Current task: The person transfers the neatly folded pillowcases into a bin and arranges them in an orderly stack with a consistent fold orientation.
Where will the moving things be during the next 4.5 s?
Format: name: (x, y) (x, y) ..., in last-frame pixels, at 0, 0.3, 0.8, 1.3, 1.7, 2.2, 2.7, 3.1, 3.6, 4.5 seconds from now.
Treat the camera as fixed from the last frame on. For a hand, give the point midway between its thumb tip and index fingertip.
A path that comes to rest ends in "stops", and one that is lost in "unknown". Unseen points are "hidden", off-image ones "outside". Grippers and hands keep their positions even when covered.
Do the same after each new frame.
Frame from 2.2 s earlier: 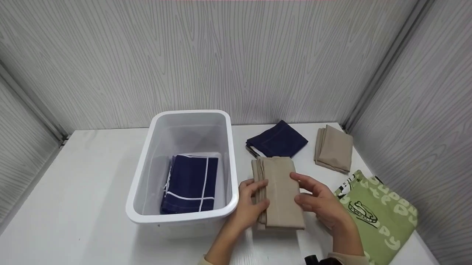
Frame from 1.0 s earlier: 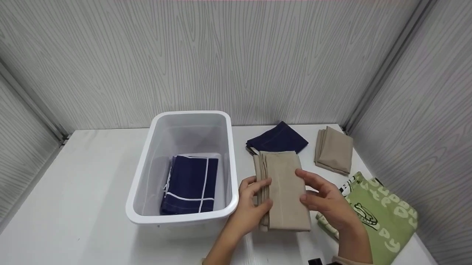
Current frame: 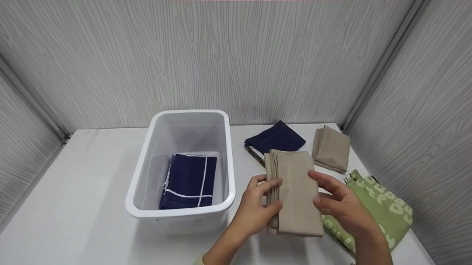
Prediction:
folded beige pillowcase: (294, 193) (293, 190) (290, 180) (275, 172) (263, 168) (249, 163) (235, 163) (226, 163) (213, 163) (201, 163)
left hand: (278, 187) (277, 185) (272, 175) (257, 168) (245, 163) (232, 159) (218, 159) (209, 158) (197, 157) (186, 156)
right hand: (308, 182) (307, 180) (305, 169) (291, 160) (277, 156) (264, 150) (250, 150) (240, 150) (228, 150) (214, 149)

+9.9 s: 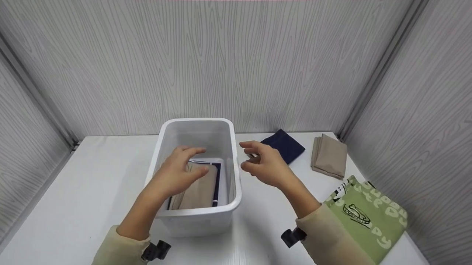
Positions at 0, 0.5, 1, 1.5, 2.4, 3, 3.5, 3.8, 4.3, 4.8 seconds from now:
folded green printed pillowcase: (361, 217) (361, 217) (361, 217) (361, 217) (361, 217) (361, 216) (361, 217) (360, 217) (357, 219) (347, 221)
left hand: (204, 156) (240, 170) (268, 202) (284, 221) (315, 230) (335, 237) (342, 237) (340, 239) (337, 242) (329, 248)
right hand: (238, 151) (268, 168) (302, 184) (326, 199) (348, 216) (348, 221) (357, 220) (357, 221) (353, 225) (343, 229)

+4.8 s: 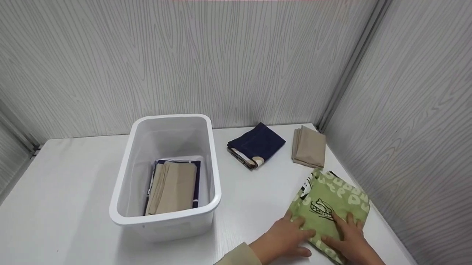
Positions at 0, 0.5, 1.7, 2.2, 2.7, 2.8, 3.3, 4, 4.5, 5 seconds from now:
folded green printed pillowcase: (327, 211) (314, 214) (292, 210) (288, 209) stops
left hand: (311, 239) (301, 246) unknown
right hand: (324, 219) (312, 222) (292, 216) (288, 203) (280, 197) (278, 195) (291, 190) (313, 195) (318, 197) (319, 198)

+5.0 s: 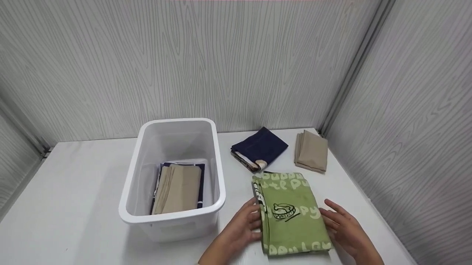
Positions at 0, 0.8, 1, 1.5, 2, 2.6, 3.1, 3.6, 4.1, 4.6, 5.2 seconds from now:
folded green printed pillowcase: (291, 213) (289, 213) (288, 213) (288, 213) (287, 213) (288, 213) (289, 212) (293, 209) (295, 207) (294, 205) (293, 202)
left hand: (254, 198) (255, 192) (256, 191) (260, 189) (262, 199) (261, 198) (262, 197) (264, 194) (265, 191) (264, 189) (263, 186)
right hand: (322, 201) (313, 197) (312, 197) (308, 197) (306, 201) (306, 201) (308, 200) (312, 198) (313, 195) (313, 192) (313, 189)

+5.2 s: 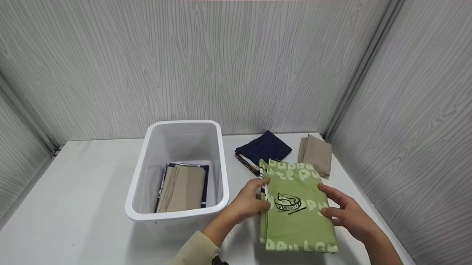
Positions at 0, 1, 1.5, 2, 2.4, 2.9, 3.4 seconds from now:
folded green printed pillowcase: (296, 205) (300, 200) (300, 196) (298, 191) (295, 187) (290, 183) hidden
left hand: (266, 188) (270, 182) (269, 176) (266, 172) (261, 169) (255, 165) unknown
right hand: (316, 193) (320, 189) (319, 184) (317, 180) (315, 175) (311, 170) unknown

